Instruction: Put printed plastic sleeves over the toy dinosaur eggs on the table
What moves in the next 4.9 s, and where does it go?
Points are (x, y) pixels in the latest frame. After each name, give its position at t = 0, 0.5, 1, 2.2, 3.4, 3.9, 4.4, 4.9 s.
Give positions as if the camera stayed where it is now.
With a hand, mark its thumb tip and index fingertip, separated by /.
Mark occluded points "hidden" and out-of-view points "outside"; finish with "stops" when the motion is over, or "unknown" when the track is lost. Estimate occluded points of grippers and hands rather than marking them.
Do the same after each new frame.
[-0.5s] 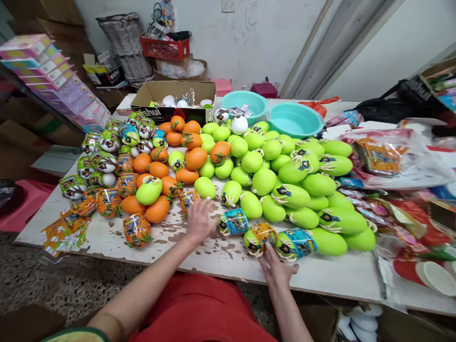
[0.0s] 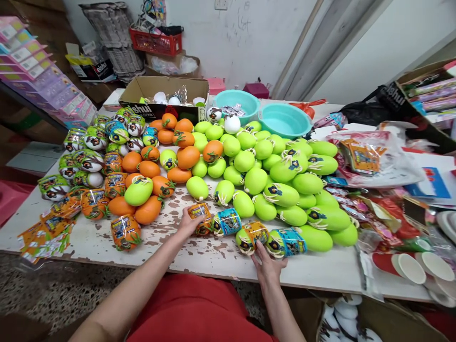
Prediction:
orange egg in orange sleeve: (125, 232) (125, 232) (125, 232) (175, 215) (181, 213) stops
orange printed sleeve: hidden hidden hidden hidden (61, 219) (50, 221) (29, 228) (77, 232)
left hand: (203, 212)/(191, 205) (192, 213)/(183, 204) (167, 260)/(167, 254) (178, 225)/(170, 208) (51, 220)/(48, 223) (40, 222)/(40, 224) (27, 223)/(35, 225) (68, 223)/(71, 232)

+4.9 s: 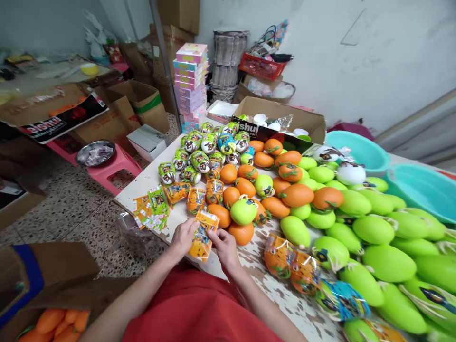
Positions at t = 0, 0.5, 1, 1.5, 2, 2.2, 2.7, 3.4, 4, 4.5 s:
orange printed sleeve: (203, 235) (216, 229) (226, 240) (197, 230) (198, 224) (199, 224) (195, 227) (220, 227) (231, 228) (233, 239)
green dinosaur egg: (244, 211) (244, 211) (244, 211) (243, 209) (328, 230) (332, 231) (326, 232) stops
orange dinosaur egg: (242, 233) (242, 233) (242, 233) (242, 233) (242, 233) (242, 233) (240, 232) (235, 251) (231, 252) (228, 263)
left hand: (199, 222)/(196, 230) (212, 215)/(208, 223) (231, 236)/(230, 239) (199, 220)/(198, 218) (200, 216)/(197, 214) (201, 215)/(199, 213) (196, 219)/(196, 216) (224, 218)/(226, 221) (223, 215)/(224, 210) (234, 253)/(238, 238)
right hand: (208, 230)/(211, 239) (229, 229)/(229, 235) (231, 238)/(231, 243) (241, 207)/(260, 201) (317, 218)/(350, 228) (317, 216)/(345, 220) (246, 235)/(234, 227) (244, 254)/(231, 237) (240, 252)/(227, 236) unknown

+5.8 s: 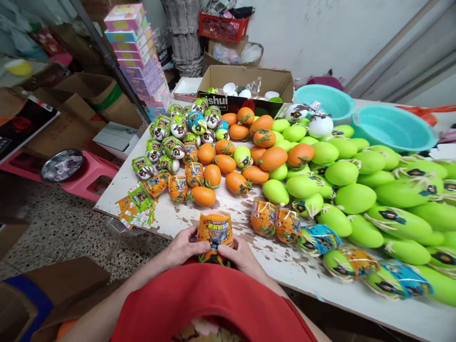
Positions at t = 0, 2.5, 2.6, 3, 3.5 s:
orange printed sleeve: (215, 235) (243, 210) stops
orange dinosaur egg: (215, 245) (236, 212) stops
green printed sleeve: (140, 198) (140, 198) (140, 198) (137, 200) (144, 207)
left hand: (209, 243)/(212, 228) (133, 200)/(130, 201) unknown
right hand: (218, 246)/(212, 233) (209, 229)/(210, 219) (207, 230)/(207, 220) (207, 231)/(207, 224) (196, 224)/(200, 212)

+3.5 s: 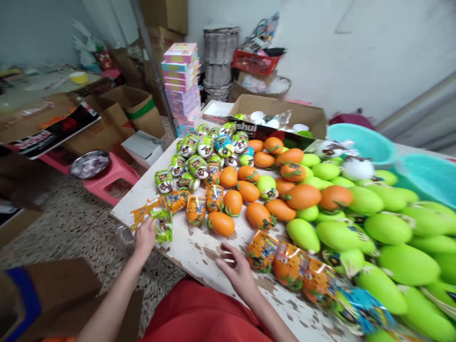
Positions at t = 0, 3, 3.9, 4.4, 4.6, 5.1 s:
green printed sleeve: (162, 224) (247, 208) (270, 246) (265, 242) (272, 255) (277, 262)
white dinosaur egg: (358, 168) (372, 181) (292, 281) (280, 277) (278, 284) (277, 293)
left hand: (157, 221)/(159, 225) (240, 199)/(229, 198) (270, 234)/(270, 234) (270, 232)/(267, 237) (283, 246)/(277, 248) (274, 266)/(272, 260)
right hand: (218, 259)/(220, 244) (387, 175)/(369, 173) (312, 279)/(288, 264) (291, 281)/(269, 255) (288, 287)/(265, 253) (291, 297)/(271, 261)

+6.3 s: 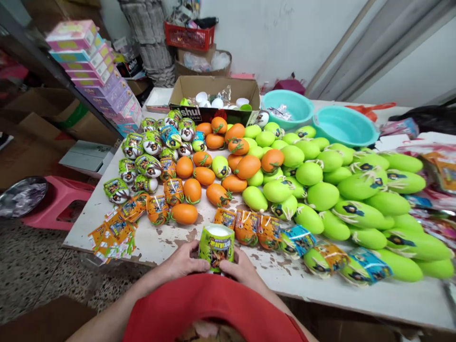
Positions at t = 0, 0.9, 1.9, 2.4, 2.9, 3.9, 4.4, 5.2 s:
green printed sleeve: (217, 247) (206, 187) (171, 152) stops
white dinosaur egg: (217, 247) (206, 192) (171, 155) stops
orange printed sleeve: hidden hidden (114, 230) (112, 230) (110, 232) (153, 248) (164, 247) (150, 251)
left hand: (210, 266)/(214, 248) (188, 191)/(189, 189) (117, 223)/(115, 231) (115, 230)/(114, 233) (115, 232)/(112, 234) (145, 244)/(143, 258) (155, 248)/(162, 246) (144, 245)/(146, 239)
right hand: (221, 265)/(216, 246) (205, 193)/(204, 188) (173, 156)/(179, 154) (194, 189)/(199, 186) (198, 221)/(202, 217) (153, 248)/(161, 250) (175, 246)/(178, 250) (178, 224)/(186, 206)

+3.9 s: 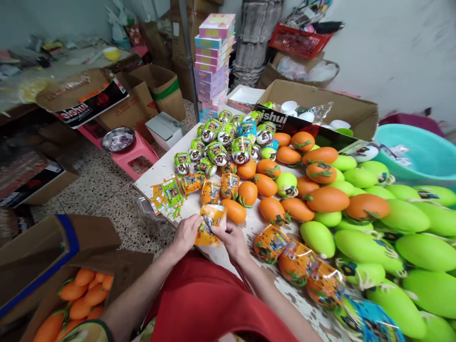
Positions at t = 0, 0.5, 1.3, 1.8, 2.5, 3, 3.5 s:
orange printed sleeve: (209, 225) (217, 230) (201, 225) (219, 230) (242, 232) (252, 254) (250, 253)
orange dinosaur egg: (234, 211) (234, 211) (238, 216) (237, 247) (238, 255) (245, 275) (244, 272)
left hand: (203, 218)/(197, 229) (214, 227)/(215, 228) (198, 218)/(200, 213) (224, 223)/(226, 226) (240, 220)/(240, 214) (244, 266)/(246, 253) (242, 269)/(247, 247)
right hand: (213, 226)/(213, 231) (223, 234)/(225, 240) (233, 217)/(245, 204) (245, 253)/(240, 234) (250, 265)/(242, 236) (260, 283)/(249, 249) (255, 279)/(251, 245)

